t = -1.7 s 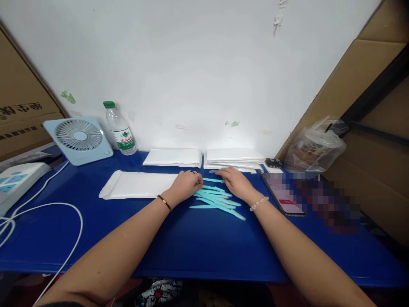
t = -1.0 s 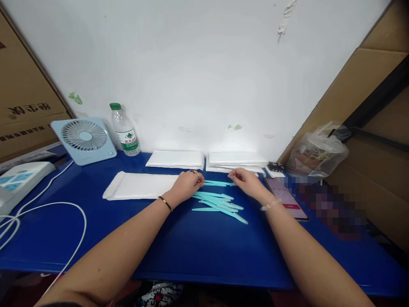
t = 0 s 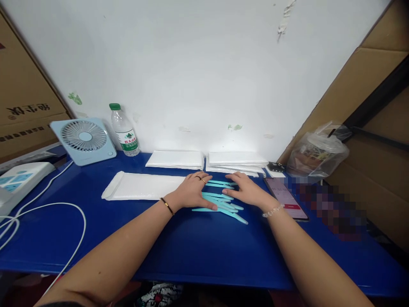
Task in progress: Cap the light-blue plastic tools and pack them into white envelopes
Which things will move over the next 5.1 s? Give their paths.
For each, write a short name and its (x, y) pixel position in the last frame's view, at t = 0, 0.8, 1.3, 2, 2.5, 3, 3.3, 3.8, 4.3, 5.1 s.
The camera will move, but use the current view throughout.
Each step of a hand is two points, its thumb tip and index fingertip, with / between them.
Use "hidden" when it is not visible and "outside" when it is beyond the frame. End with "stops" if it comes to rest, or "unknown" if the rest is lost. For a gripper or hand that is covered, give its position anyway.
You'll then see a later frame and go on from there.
white padded envelope: (143, 187) (143, 187) (143, 187) (163, 182) (199, 169) (207, 184) (205, 173) (202, 166) (191, 183) (225, 157)
bunch of light-blue plastic tools: (219, 200) (226, 193) (222, 193) (239, 177) (239, 177) (241, 178) (271, 162) (226, 138) hidden hidden
left hand: (216, 207)/(214, 178) (220, 201)/(218, 196) (232, 218)/(228, 211) (179, 168)/(175, 164) (170, 147)/(147, 137) (199, 194)/(208, 165) (200, 181)/(204, 165) (208, 178)/(200, 155) (192, 176)/(204, 163) (170, 163)/(168, 163)
right hand: (226, 193)/(224, 181) (228, 198)/(224, 187) (212, 208)/(206, 182) (225, 175)/(224, 174) (225, 177)/(237, 182) (226, 182)/(232, 181) (255, 153)/(255, 159) (209, 130)/(210, 129) (200, 159)/(191, 140) (223, 157)/(224, 147)

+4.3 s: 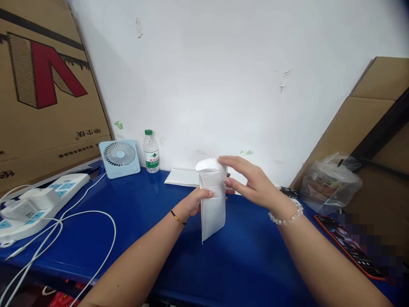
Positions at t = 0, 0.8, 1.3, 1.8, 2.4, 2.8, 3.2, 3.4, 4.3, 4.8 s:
white padded envelope: (212, 200) (239, 179) (247, 178) stops
white padded envelope: (182, 177) (182, 177) (192, 179) (224, 207) (230, 198) (222, 193) (215, 184) (215, 178) (163, 196) (157, 200)
bunch of light-blue plastic tools: hidden hidden hidden hidden hidden (256, 225) (243, 228) (243, 229) (241, 235) (244, 227)
light-blue plastic tool: hidden hidden hidden hidden hidden hidden hidden hidden (194, 220) (207, 224)
left hand: (216, 194)/(225, 183) (189, 180)/(187, 181) (189, 177)/(182, 176) (206, 182)/(199, 180) (222, 179)/(197, 163) (216, 169)/(191, 152) (218, 157)/(199, 139) (222, 152)/(205, 135) (191, 205)/(190, 177) (200, 224)/(198, 223)
right hand: (227, 180)/(219, 165) (238, 178)/(238, 169) (216, 193)/(212, 191) (241, 218)/(230, 213) (234, 233)/(232, 200) (234, 230)/(231, 201) (231, 226)/(227, 204) unknown

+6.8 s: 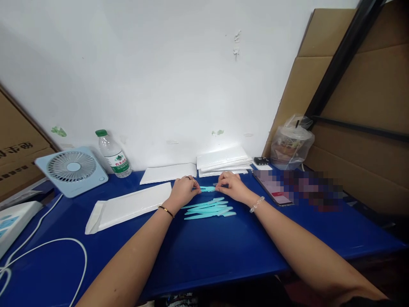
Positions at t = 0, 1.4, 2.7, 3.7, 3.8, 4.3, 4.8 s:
left hand: (199, 190)/(198, 190) (200, 187)/(199, 190) (208, 200)/(205, 200) (202, 193)/(201, 197) (200, 189)/(199, 191) (206, 210)/(204, 209) (197, 191)/(196, 190)
right hand: (216, 188)/(218, 190) (221, 187)/(223, 187) (219, 201)/(223, 199) (221, 193)/(224, 194) (222, 188)/(225, 189) (224, 211)/(226, 209) (225, 187)/(226, 187)

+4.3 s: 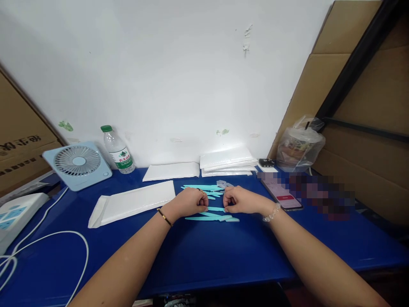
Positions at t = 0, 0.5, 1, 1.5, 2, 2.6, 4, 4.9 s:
light-blue plastic tool: (208, 218) (208, 218) (208, 218) (208, 218) (215, 198) (210, 195) hidden hidden
left hand: (207, 210)/(206, 209) (199, 191)/(198, 189) (206, 202)/(204, 204) (211, 218)/(209, 208) (208, 200)/(204, 202) (200, 182)/(201, 191) (210, 206)/(209, 208) (202, 188)/(200, 192)
right hand: (226, 213)/(228, 210) (228, 188)/(229, 188) (225, 200)/(226, 201) (229, 185)/(227, 185) (225, 197)/(225, 196) (231, 176)/(230, 176) (243, 181)/(242, 181) (234, 179)/(237, 178)

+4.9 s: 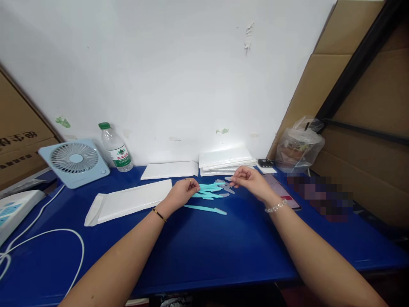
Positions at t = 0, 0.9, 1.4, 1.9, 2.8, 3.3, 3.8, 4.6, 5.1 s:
light-blue plastic tool: (210, 187) (215, 208) (212, 207) (212, 207) hidden hidden hidden hidden hidden
light-blue plastic tool: hidden hidden (207, 194) (207, 194) (212, 203) stops
left hand: (200, 187)/(198, 191) (204, 206)/(201, 207) (196, 196)/(193, 198) (196, 196)/(193, 198) (202, 197)/(200, 202) (197, 197)/(195, 198) (197, 191)/(194, 197) (197, 193)/(198, 190) (199, 193)/(201, 189)
right hand: (232, 179)/(235, 178) (226, 194)/(225, 194) (229, 195)/(230, 196) (227, 193)/(227, 193) (222, 199)/(223, 203) (232, 192)/(231, 193) (224, 190)/(222, 193) (235, 184)/(233, 185) (232, 191)/(231, 191)

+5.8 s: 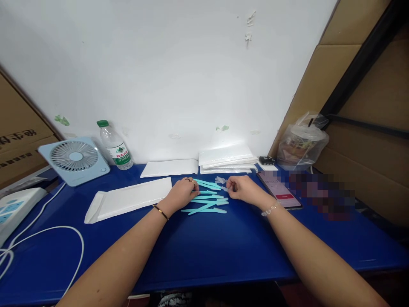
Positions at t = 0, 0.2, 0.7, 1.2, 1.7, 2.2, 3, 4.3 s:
left hand: (199, 192)/(197, 194) (199, 190)/(196, 192) (206, 196)/(202, 198) (197, 188)/(197, 188) (195, 184)/(194, 188) (201, 189)/(199, 193) (200, 196)/(198, 195) (198, 183)/(198, 192)
right hand: (230, 192)/(228, 191) (225, 191)/(224, 191) (221, 198)/(221, 197) (220, 182)/(219, 182) (224, 181)/(222, 183) (220, 189)/(218, 191) (226, 182)/(225, 183) (222, 180)/(220, 180)

